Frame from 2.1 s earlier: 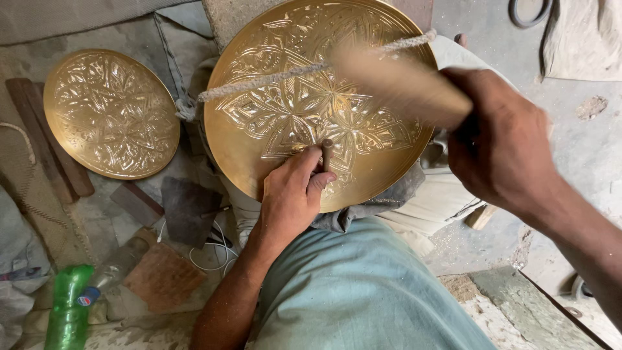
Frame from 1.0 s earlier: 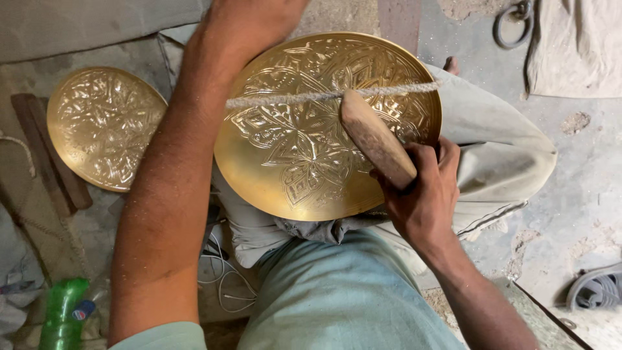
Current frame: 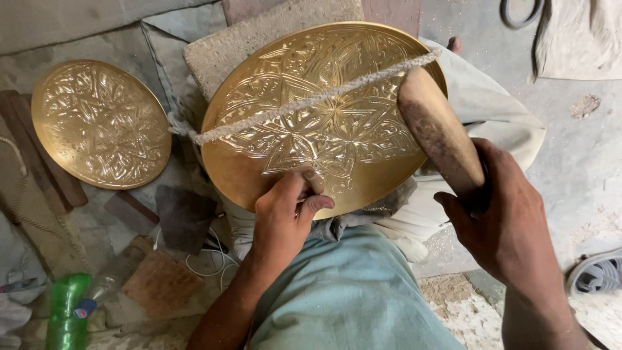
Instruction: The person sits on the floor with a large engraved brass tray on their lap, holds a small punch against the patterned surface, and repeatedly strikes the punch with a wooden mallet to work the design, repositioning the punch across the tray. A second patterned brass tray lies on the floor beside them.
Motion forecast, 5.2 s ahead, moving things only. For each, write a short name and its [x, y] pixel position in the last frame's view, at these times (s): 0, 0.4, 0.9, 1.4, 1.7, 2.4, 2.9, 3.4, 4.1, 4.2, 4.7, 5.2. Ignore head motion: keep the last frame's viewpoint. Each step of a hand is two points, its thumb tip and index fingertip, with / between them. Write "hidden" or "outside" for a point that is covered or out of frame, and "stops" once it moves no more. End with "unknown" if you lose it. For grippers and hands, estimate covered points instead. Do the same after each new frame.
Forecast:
wooden mallet stick: [455, 156] [441, 138] [453, 154] [452, 151] [424, 134] [450, 156] [396, 138] [450, 161] [503, 168] [509, 169] [516, 136] [482, 144]
small metal punch: [311, 182] [320, 173] [321, 182] [320, 179] [321, 173] [308, 179] [308, 178] [310, 180] [345, 168] [355, 167] [361, 164] [364, 162]
left hand: [331, 195]/[312, 187] [335, 188]/[319, 179] [333, 187]/[321, 171] [332, 186]/[319, 172] [333, 186]/[318, 176] [325, 189]/[309, 185] [323, 188]/[307, 183] [324, 187]/[306, 176] [350, 182]/[344, 160] [360, 180]/[353, 159] [360, 177]/[360, 156] [363, 179]/[361, 157]
right hand: [440, 195]/[474, 145] [446, 156]/[454, 108] [437, 154]/[429, 123] [434, 148]/[431, 120] [440, 158]/[439, 120] [446, 155]/[440, 126] [419, 139]/[403, 97] [429, 152]/[419, 138] [469, 187]/[493, 179] [474, 190]/[498, 182] [492, 170]/[504, 138] [487, 162]/[492, 140]

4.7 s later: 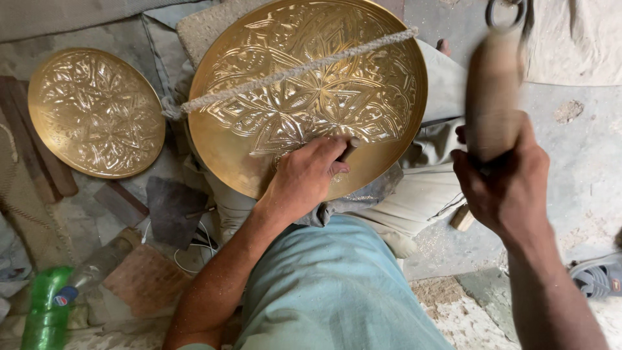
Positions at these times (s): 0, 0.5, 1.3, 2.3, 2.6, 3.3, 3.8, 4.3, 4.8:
wooden mallet stick: [494, 122] [462, 129] [461, 114] [410, 119] [393, 142] [427, 151] [439, 142] [455, 151] [450, 124]
small metal punch: [347, 151] [350, 148] [343, 148] [336, 146] [333, 147] [328, 154] [334, 154] [328, 155] [325, 153]
left hand: [346, 163]/[346, 142] [349, 165]/[346, 143] [347, 167]/[341, 142] [342, 163]/[334, 144] [336, 167]/[334, 142] [332, 172]/[326, 148] [330, 169]/[334, 146] [332, 171]/[326, 148] [330, 171]/[324, 149]
right hand: [472, 155]/[482, 124] [466, 146]/[471, 125] [457, 133]/[463, 117] [401, 144]/[417, 110] [379, 160]/[401, 140] [396, 173]/[421, 148] [445, 153]/[451, 117] [451, 150]/[437, 131] [452, 140]/[444, 108]

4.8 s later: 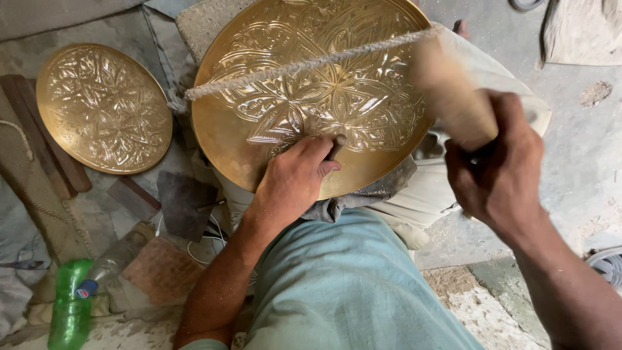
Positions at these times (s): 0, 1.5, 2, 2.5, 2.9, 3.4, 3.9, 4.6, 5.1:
wooden mallet stick: [468, 117] [425, 143] [397, 139] [326, 160] [383, 146] [343, 148] [371, 152] [335, 150] [354, 157]
small metal punch: [335, 148] [277, 184] [286, 177] hidden hidden hidden hidden [296, 176] hidden
left hand: [340, 167]/[333, 144] [304, 176]/[289, 174] [305, 173]/[290, 173] [309, 180]/[301, 187] [311, 177]/[302, 186] [308, 179]/[300, 180] [311, 180]/[304, 181] [311, 174]/[297, 174] [314, 173]/[304, 174]
right hand: [470, 134]/[462, 100] [442, 154]/[433, 109] [402, 135]/[354, 96] [343, 158]/[290, 125] [346, 150]/[296, 119] [369, 137]/[296, 109] [337, 153]/[294, 119] [384, 156]/[322, 104] [368, 155]/[300, 124]

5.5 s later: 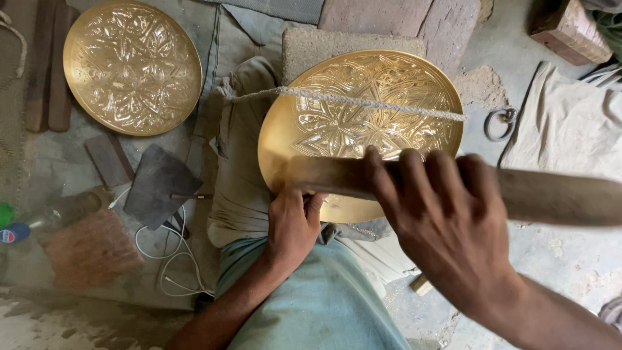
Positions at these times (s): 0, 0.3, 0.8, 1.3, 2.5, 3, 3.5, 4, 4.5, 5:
wooden mallet stick: [452, 187] [384, 173] [365, 172] [386, 174] [372, 179] [360, 189] [393, 185] [349, 191] [414, 173] [455, 190]
small metal punch: hidden hidden hidden hidden hidden hidden hidden hidden [314, 182] [340, 175]
left hand: [323, 195]/[306, 187] [320, 193]/[308, 187] [322, 195]/[308, 200] [319, 197]/[310, 196] [316, 201]/[309, 194] [316, 200]/[305, 197] [313, 205]/[306, 199] [314, 206]/[306, 198] [330, 191]/[318, 175] [344, 189]/[342, 170]
right hand: [401, 186]/[375, 140] [407, 184]/[377, 133] [393, 183]/[369, 140] [400, 177]/[378, 136] [389, 177]/[371, 136] [368, 188]/[354, 151] [379, 187]/[359, 149] [368, 193]/[347, 154] [421, 201]/[432, 148] [453, 209]/[469, 177]

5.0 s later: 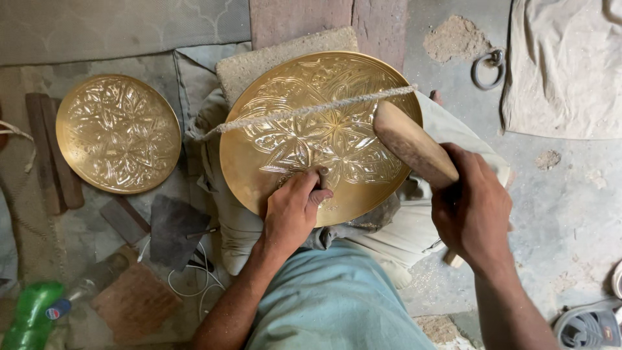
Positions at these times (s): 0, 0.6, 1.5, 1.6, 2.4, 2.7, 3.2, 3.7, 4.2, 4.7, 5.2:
wooden mallet stick: [435, 163] [417, 148] [447, 152] [446, 151] [428, 145] [402, 131] [440, 142] [437, 145] [430, 142] [428, 149] [427, 151]
small metal punch: [321, 179] [323, 178] [318, 187] [317, 184] [315, 182] [313, 180] [311, 186] [310, 186] [309, 189] stops
left hand: [328, 192]/[321, 174] [328, 188]/[320, 176] [326, 190]/[316, 177] [326, 190]/[315, 179] [325, 191]/[313, 182] [324, 190]/[310, 185] [322, 191]/[311, 184] [322, 189]/[308, 183] [320, 191]/[305, 186] stops
right hand: [440, 182]/[445, 146] [427, 163]/[419, 127] [413, 149]/[410, 123] [413, 148]/[409, 123] [414, 143]/[400, 113] [407, 147]/[396, 122] [403, 145]/[392, 117] [417, 150]/[387, 116] [401, 147]/[373, 120] [402, 153]/[379, 121] [391, 149]/[367, 130]

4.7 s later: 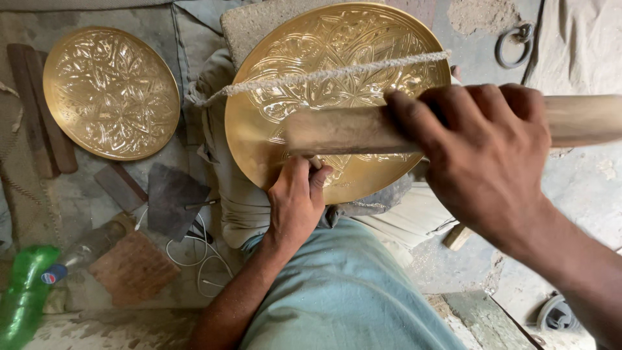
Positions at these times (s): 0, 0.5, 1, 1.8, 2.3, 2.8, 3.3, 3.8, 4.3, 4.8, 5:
wooden mallet stick: [457, 126] [456, 128] [438, 129] [423, 141] [474, 151] [466, 204] [464, 203] [475, 208] [449, 183] [426, 170] [453, 175]
small metal punch: [316, 163] [313, 167] [312, 166] hidden hidden [227, 185] [324, 155] [362, 161] [338, 155] hidden hidden
left hand: [330, 169]/[313, 167] [328, 170]/[311, 164] [328, 171]/[312, 167] [322, 173]/[306, 166] [315, 177]/[299, 170] [247, 189]/[231, 175] [331, 166]/[329, 142] [346, 163]/[372, 152] [347, 165]/[341, 154] [330, 162]/[318, 155] [340, 163]/[335, 158]
right hand: [425, 129]/[405, 92] [415, 125]/[389, 102] [415, 125]/[402, 93] [395, 139]/[391, 104] [421, 149]/[406, 113] [447, 189]/[459, 189] [442, 187]/[465, 189] [446, 211]/[478, 193] [454, 194]/[458, 160] [443, 179]/[437, 142] [459, 180]/[460, 151]

